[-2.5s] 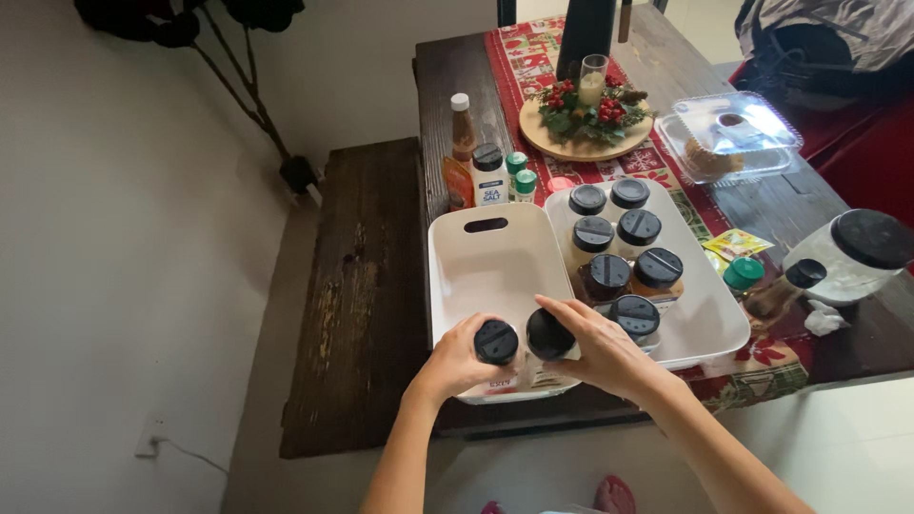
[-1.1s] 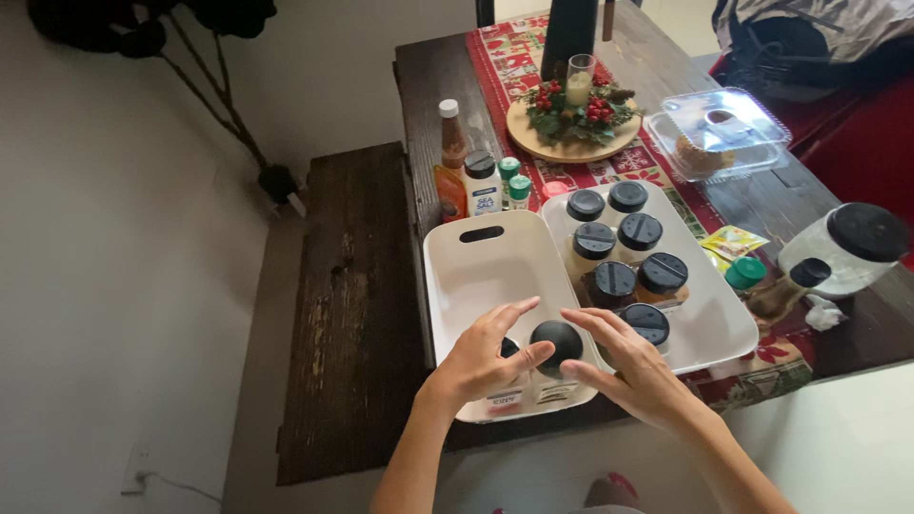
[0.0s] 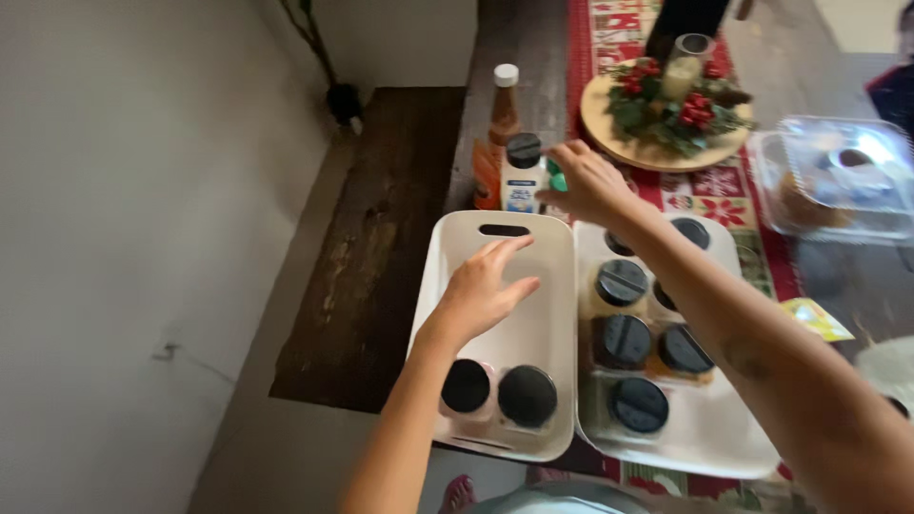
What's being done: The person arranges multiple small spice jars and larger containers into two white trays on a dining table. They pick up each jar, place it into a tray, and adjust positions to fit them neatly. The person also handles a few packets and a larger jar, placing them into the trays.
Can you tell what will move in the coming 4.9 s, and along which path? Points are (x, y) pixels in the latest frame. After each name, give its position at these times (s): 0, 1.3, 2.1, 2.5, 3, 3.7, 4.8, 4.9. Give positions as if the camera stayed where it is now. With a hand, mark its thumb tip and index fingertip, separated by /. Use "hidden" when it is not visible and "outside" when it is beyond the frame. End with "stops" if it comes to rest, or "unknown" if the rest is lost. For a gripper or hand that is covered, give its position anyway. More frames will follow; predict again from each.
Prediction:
white sea salt container with black lid: (523, 177) (751, 336) (718, 371) (861, 415) stops
left hand: (538, 282)/(532, 237) (602, 330)/(616, 290) (626, 370)/(633, 318) (645, 355)/(658, 303) (685, 364)/(722, 309) (682, 367)/(669, 309) (695, 340)/(674, 284) (723, 327)/(715, 272)
right hand: (540, 199)/(543, 151) (772, 324)/(769, 241) (688, 382)/(699, 318) (715, 383)/(721, 312) (714, 387)/(757, 303) (706, 401)/(736, 336) outside outside

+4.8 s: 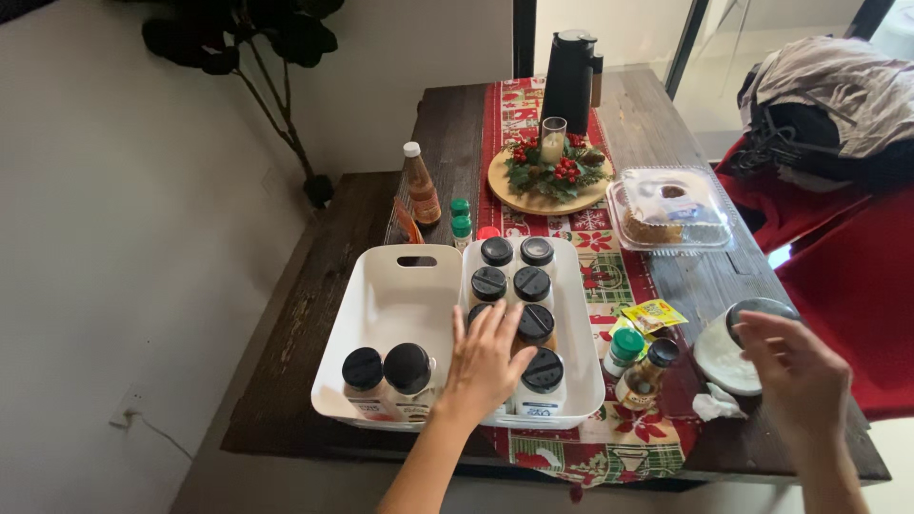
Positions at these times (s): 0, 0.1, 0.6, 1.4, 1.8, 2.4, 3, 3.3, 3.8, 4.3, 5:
large round jar of white powder with black lid: (737, 347) (737, 347) (726, 293) (758, 257) (466, 267) (423, 318) (410, 322) stops
left hand: (533, 351)/(515, 304) (550, 337)/(539, 290) (683, 279)/(692, 226) (499, 257)/(489, 218) (393, 300)/(382, 265) (347, 348)/(338, 306) (341, 339)/(323, 298) (345, 328)/(333, 286) (447, 420)/(452, 376) (475, 414)/(475, 370) (437, 324)/(434, 291)
right hand: (744, 338)/(745, 316) (744, 323)/(749, 309) (713, 278)/(743, 245) (739, 270)/(795, 200) (474, 292)/(492, 207) (402, 335)/(404, 276) (379, 325)/(391, 290) (454, 375)/(470, 346) (503, 436)/(511, 406) (596, 411)/(593, 385) (464, 263)/(453, 232)

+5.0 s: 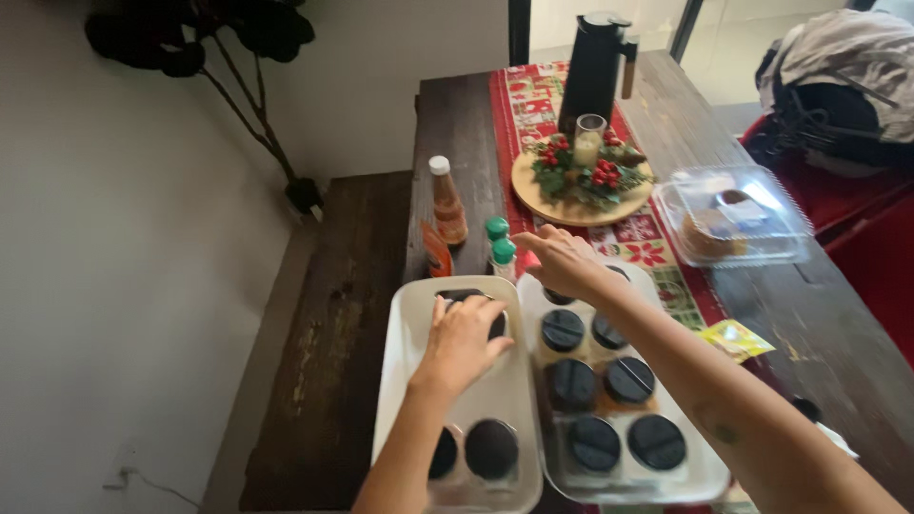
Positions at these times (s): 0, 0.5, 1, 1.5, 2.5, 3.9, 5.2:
small green-capped jar of pale spice: (504, 260) (523, 271) (574, 231) (650, 332) (609, 360) hidden (602, 330)
small green-capped jar of dark herbs: (496, 231) (496, 231) (496, 231) (496, 231) (496, 231) (496, 231) (608, 237)
left hand: (510, 344)/(503, 306) (497, 345)/(494, 305) (514, 352)/(513, 312) (587, 382)/(587, 338) (590, 389)/(588, 348) (489, 287)/(485, 256) (602, 292)/(582, 256)
right hand: (526, 271)/(512, 238) (522, 269)/(507, 248) (582, 231)/(582, 200) (648, 340)/(650, 302) (620, 386)/(607, 340) (499, 230)/(499, 189) (646, 257)/(627, 210)

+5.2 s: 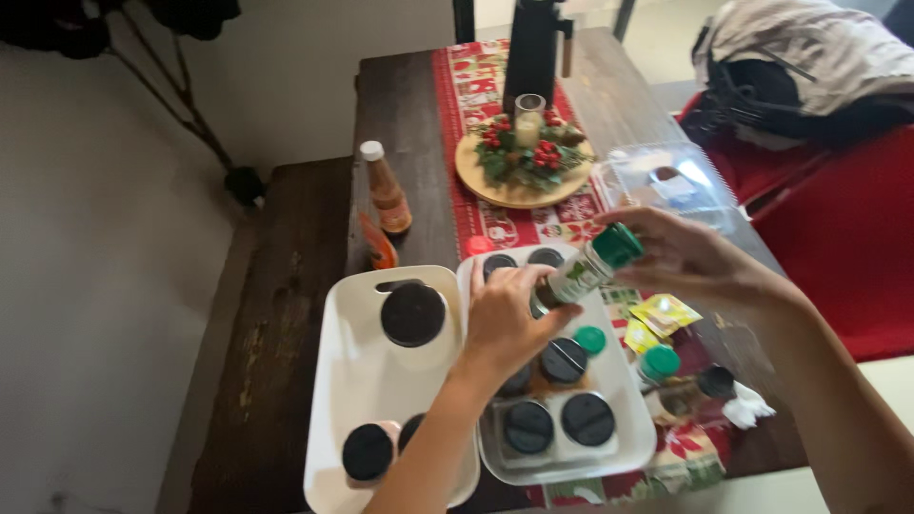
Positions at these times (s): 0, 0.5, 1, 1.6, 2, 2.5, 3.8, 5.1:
small green-capped jar of dark herbs: (586, 268) (686, 395) (634, 418) (673, 461) stops
small green-capped spice jar: (654, 367) (654, 367) (654, 367) (654, 367) (654, 367) (641, 392) (620, 422) (634, 421)
left hand: (579, 313)/(553, 273) (558, 372)/(555, 340) (558, 375)/(554, 344) (557, 378)/(552, 351) (554, 375)/(548, 351) (557, 377)/(550, 353) (576, 420)/(551, 332) (572, 404)/(551, 327)
right hand: (622, 276)/(597, 224) (639, 378)/(613, 326) (602, 399)/(580, 360) (601, 396)/(582, 359) (624, 361)/(620, 326) (651, 380)/(639, 362) (592, 417)/(610, 387) (607, 416)/(601, 372)

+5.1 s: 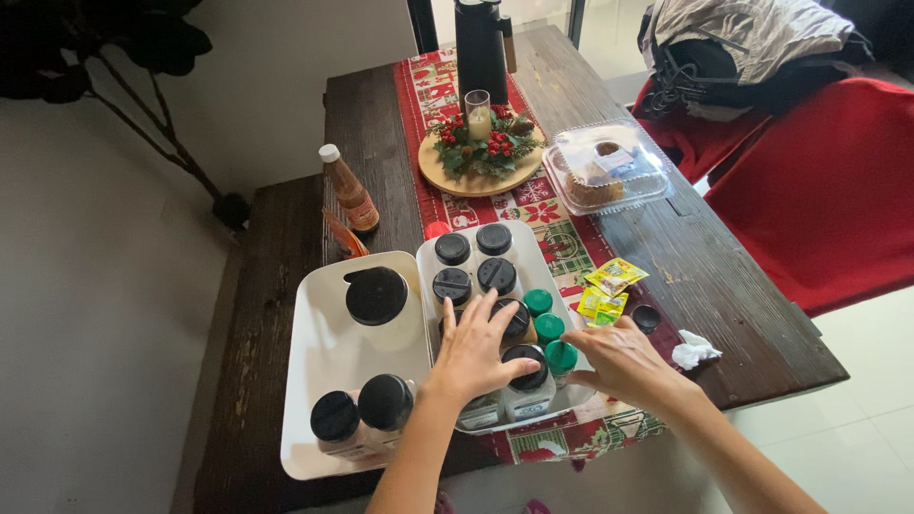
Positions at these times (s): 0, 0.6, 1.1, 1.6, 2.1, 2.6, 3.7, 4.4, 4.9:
small green-capped spice jar: (561, 358) (578, 375) stops
glass bottle of brown sauce with black cap: (638, 324) (638, 324) (638, 324) (638, 324) (651, 322) (571, 262) (539, 271) (558, 272) (558, 272)
left hand: (535, 370)/(513, 301) (465, 343)/(450, 303) (387, 352)/(379, 324) (479, 357)/(474, 318) (513, 360)/(501, 317) (509, 361)/(490, 320) (503, 346)/(484, 322) (442, 317)/(430, 281) (376, 317)/(369, 279)
right hand: (571, 381)/(564, 340) (575, 362)/(565, 336) (605, 348)/(596, 322) (661, 347)/(669, 307) (667, 316)/(688, 287) (576, 246)/(595, 216) (528, 278)/(536, 241) (477, 296)/(468, 266) (382, 318)/(372, 294)

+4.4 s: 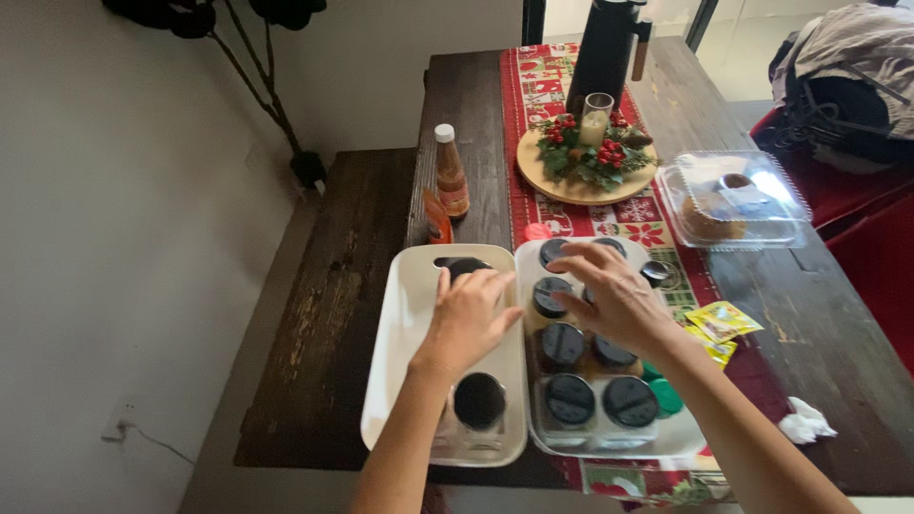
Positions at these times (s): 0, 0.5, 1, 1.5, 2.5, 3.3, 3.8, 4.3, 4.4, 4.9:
tall sauce bottle with white cap: (450, 174) (450, 174) (450, 174) (450, 174) (469, 161) (436, 295) (423, 278) stops
orange sauce pouch: (437, 218) (437, 218) (437, 218) (458, 230) (383, 195) (360, 274) (393, 324) (419, 329) (425, 324) (432, 324)
left hand: (519, 312)/(511, 275) (450, 300)/(448, 263) (446, 265)/(444, 229) (456, 213)/(467, 181) (366, 185)/(369, 185) (342, 259)/(347, 250) (375, 311)/(387, 300) (405, 315)/(415, 308) (410, 311)/(421, 302) (431, 307)/(432, 277)
right hand: (559, 298)/(555, 266) (456, 303)/(449, 278) (461, 257)/(459, 236) (465, 173)/(478, 124) (496, 139)/(509, 106) (429, 282)/(429, 249) (437, 297)/(431, 269) (458, 339)/(460, 311) (459, 346)/(460, 315) (493, 354)/(491, 325)

